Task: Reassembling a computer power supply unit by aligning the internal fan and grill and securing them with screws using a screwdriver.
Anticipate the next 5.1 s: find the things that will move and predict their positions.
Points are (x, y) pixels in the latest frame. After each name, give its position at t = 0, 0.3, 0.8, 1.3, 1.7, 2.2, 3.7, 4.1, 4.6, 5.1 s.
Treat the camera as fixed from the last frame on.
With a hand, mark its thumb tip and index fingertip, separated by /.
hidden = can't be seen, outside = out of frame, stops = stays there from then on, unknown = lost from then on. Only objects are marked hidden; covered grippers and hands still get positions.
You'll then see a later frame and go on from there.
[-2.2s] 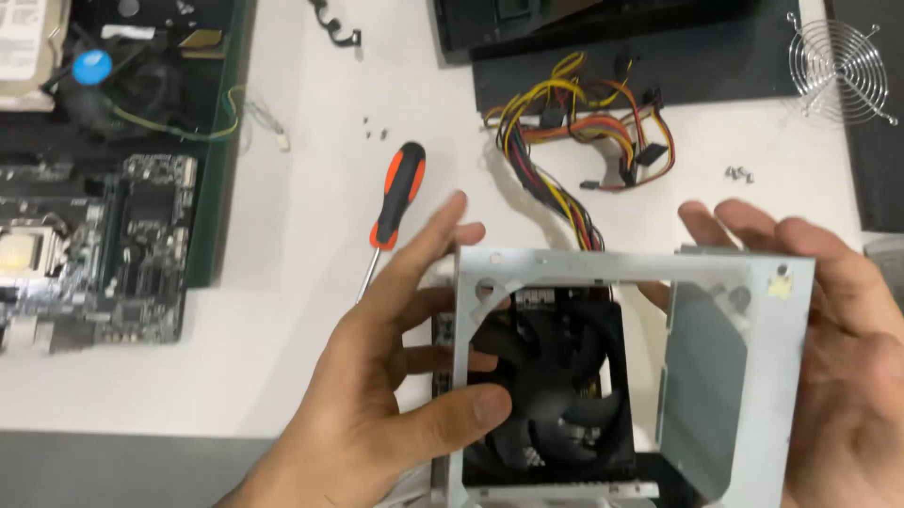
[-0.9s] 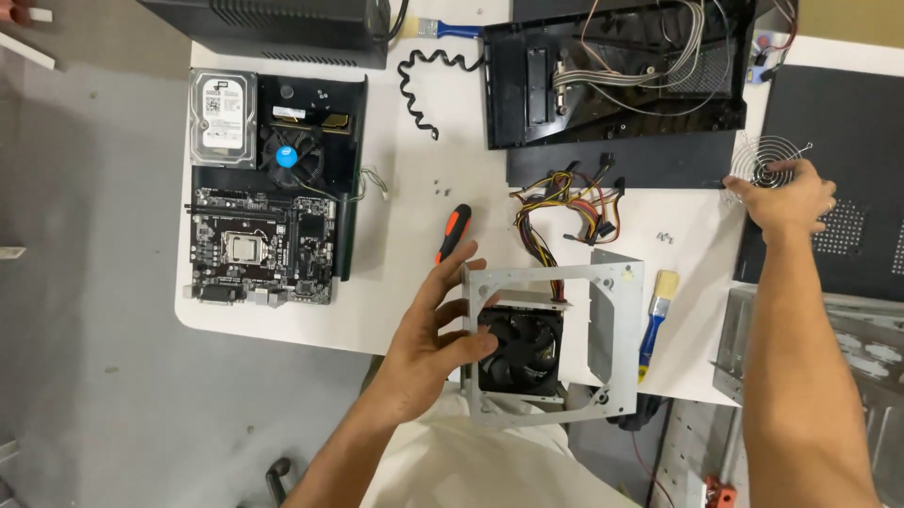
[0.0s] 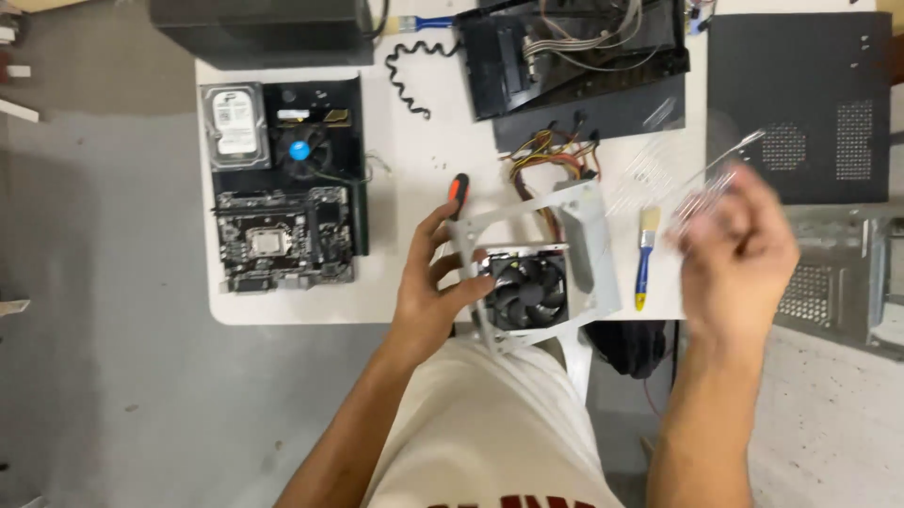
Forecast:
silver power supply cover: (537, 268) (549, 326) (554, 348) (527, 365) (528, 373) (535, 354) (612, 327) (596, 318) (582, 319) (567, 314)
round wire fan grill: (706, 183) (555, 338) (561, 363) (483, 396) (491, 404) (514, 367) (608, 325) (593, 316) (580, 314) (565, 312)
black power supply fan: (527, 292) (527, 292) (527, 292) (527, 292) (527, 292) (527, 292) (522, 285) (508, 283) (497, 285) (529, 301)
left hand: (489, 281)/(457, 209) (484, 344)/(468, 257) (469, 370)/(464, 272) (450, 377)/(446, 287) (460, 374)/(455, 290) (473, 352)/(471, 278) (509, 299)/(490, 288) (495, 299)/(486, 281) (493, 300)/(490, 267) (491, 305)/(497, 263)
right hand: (690, 220)/(733, 171) (610, 346)/(654, 299) (625, 368)/(679, 328) (571, 378)/(602, 351) (571, 384)/(620, 347) (562, 373)/(608, 316) (665, 329)/(652, 307) (651, 306)/(640, 286) (634, 299)/(621, 278) (620, 299)/(610, 279)

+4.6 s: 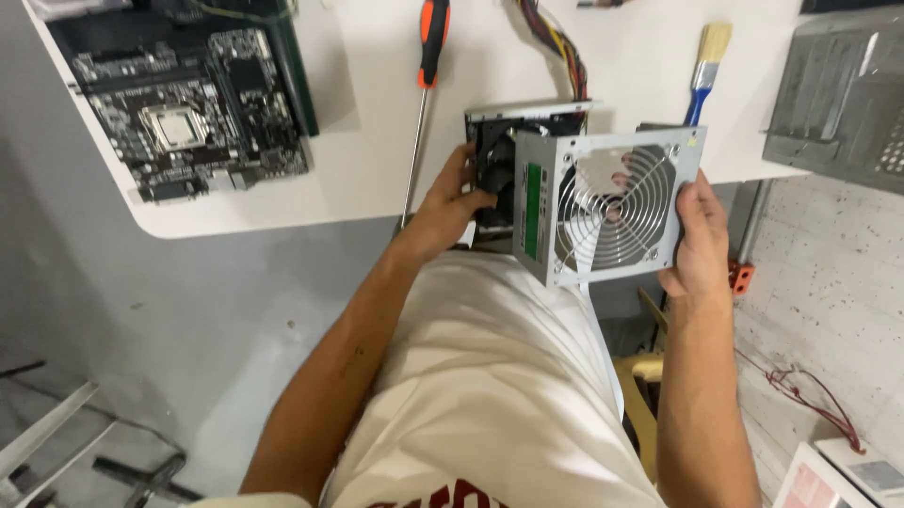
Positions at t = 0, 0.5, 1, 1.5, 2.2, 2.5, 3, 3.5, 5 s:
silver power supply cover: (612, 209) (590, 201) (582, 202) (565, 198) (562, 196) (563, 203) (563, 207) (561, 194) (562, 193)
round wire fan grill: (614, 209) (592, 204) (584, 203) (560, 202) (558, 201) (559, 207) (560, 211) (559, 203) (548, 204)
black power supply fan: (499, 172) (540, 188) (554, 195) (553, 197) (560, 195) (560, 203) (563, 206) (563, 198) (553, 194)
left hand: (493, 193)/(487, 145) (491, 198)/(497, 136) (489, 182)/(502, 133) (442, 131)/(512, 146) (463, 139)/(514, 162) (478, 153)/(512, 173) (483, 153)/(516, 175) (476, 152)/(510, 173) (565, 159)/(545, 150)
right hand: (692, 181)/(671, 147) (667, 179)/(652, 149) (663, 180)/(647, 147) (638, 174)/(621, 149) (621, 182)/(620, 153) (628, 206)/(629, 166) (586, 245)/(587, 262) (590, 231)/(572, 226) (579, 250)/(572, 231)

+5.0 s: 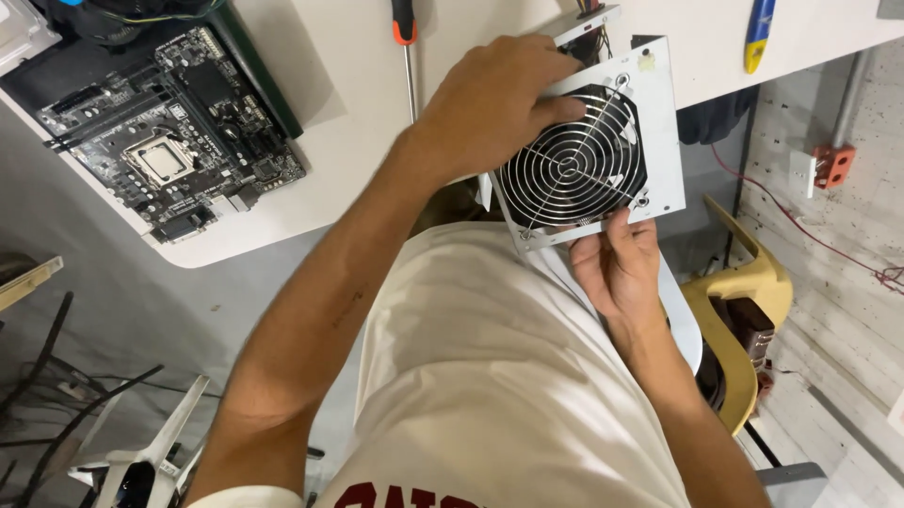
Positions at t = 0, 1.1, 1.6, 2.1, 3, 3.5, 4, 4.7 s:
silver power supply cover: (585, 148) (577, 144) (562, 160) (567, 162) (563, 143) (572, 141) stops
round wire fan grill: (569, 165) (563, 161) (547, 167) (558, 165) (551, 152) (560, 149) stops
black power supply fan: (571, 164) (564, 161) (550, 167) (558, 165) (553, 152) (561, 149) stops
left hand: (581, 108)/(554, 101) (568, 83)/(575, 64) (546, 94)/(566, 71) (560, 102)/(568, 65) (551, 71)/(579, 45) (560, 68)/(582, 44) (579, 59)/(577, 50) (572, 58)/(538, 82)
right hand: (617, 211)/(606, 188) (637, 200)/(574, 166) (622, 211)/(610, 221) (610, 223)/(626, 165) (631, 184)/(616, 157) (630, 183)/(613, 158) (620, 190)/(621, 151) (618, 188)/(617, 153)

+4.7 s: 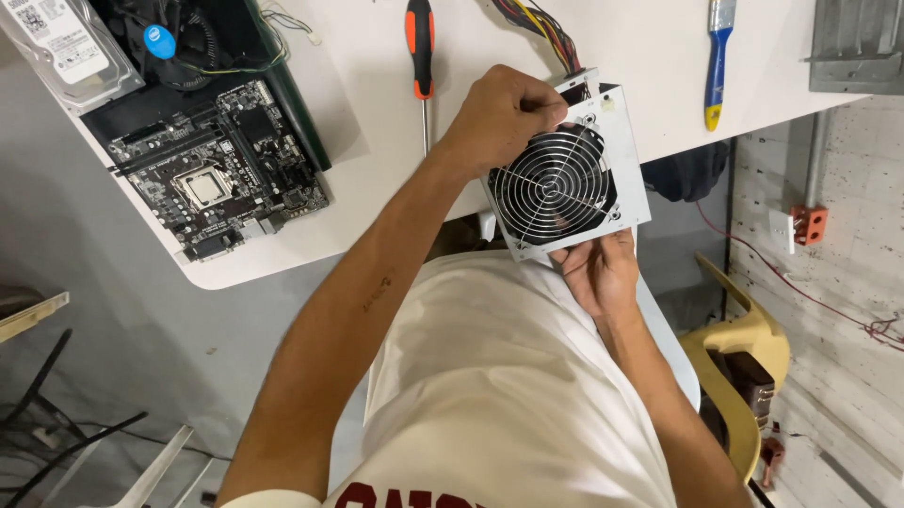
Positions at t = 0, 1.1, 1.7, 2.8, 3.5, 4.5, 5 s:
left hand: (557, 115)/(531, 131) (566, 113)/(574, 117) (571, 113)/(576, 115) (570, 174)/(555, 142) (567, 165)/(582, 147) (566, 168)/(595, 133) (566, 165)/(592, 140)
right hand: (600, 221)/(599, 193) (591, 223)/(584, 196) (592, 226)/(582, 197) (600, 225)/(590, 195) (607, 222)/(588, 200) (607, 221)/(577, 208) (605, 223)/(581, 213)

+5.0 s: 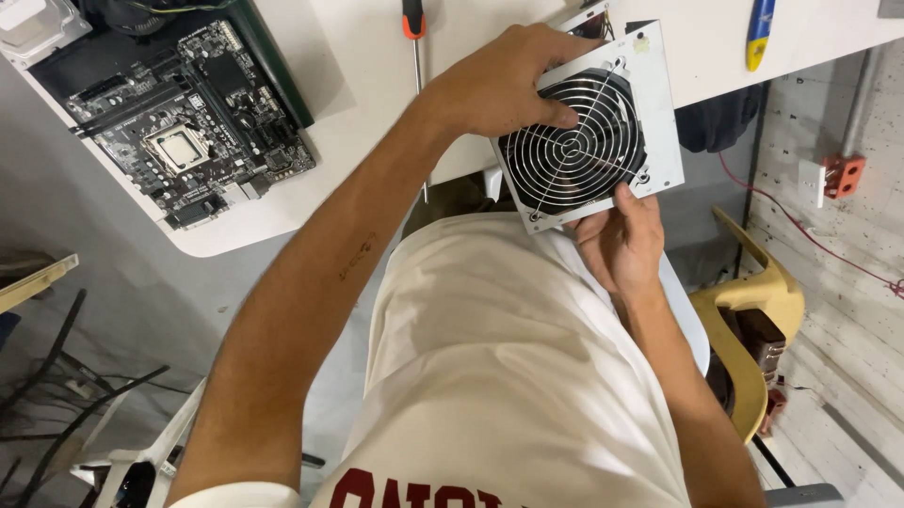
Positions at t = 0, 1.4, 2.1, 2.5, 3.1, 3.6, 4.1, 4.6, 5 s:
left hand: (576, 119)/(608, 88) (605, 91)/(613, 71) (605, 91)/(603, 92) (607, 92)/(595, 96) (607, 89)/(597, 95) (611, 97)/(578, 94) (618, 60)/(552, 79) (624, 57)/(555, 81) (604, 68)/(590, 97)
right hand: (619, 187)/(591, 175) (625, 185)/(600, 146) (629, 184)/(601, 147) (632, 184)/(603, 144) (637, 183)/(605, 144) (635, 184)/(605, 143) (632, 187)/(590, 156) (631, 189)/(601, 151) (639, 190)/(608, 166)

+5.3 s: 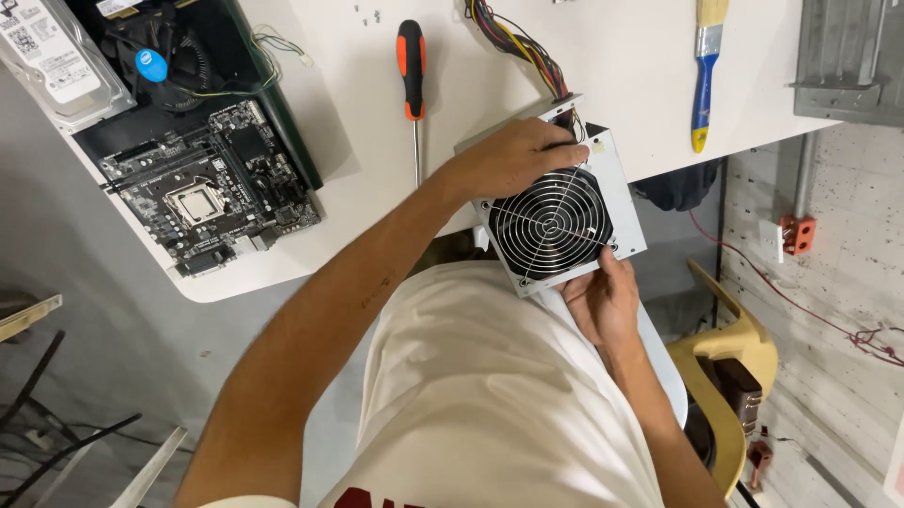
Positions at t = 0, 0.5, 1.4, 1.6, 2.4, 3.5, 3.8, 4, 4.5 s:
left hand: (585, 154)/(573, 176) (587, 150)/(572, 171) (592, 149)/(565, 179) (592, 152)/(587, 180) (584, 154)/(552, 172) (561, 154)/(586, 163) (569, 151)/(591, 156) (578, 152)/(579, 172) (559, 149)/(585, 162)
right hand: (606, 248)/(577, 234) (630, 232)/(581, 222) (617, 241)/(579, 221) (618, 242)/(583, 216) (716, 248)/(657, 251) outside outside outside outside

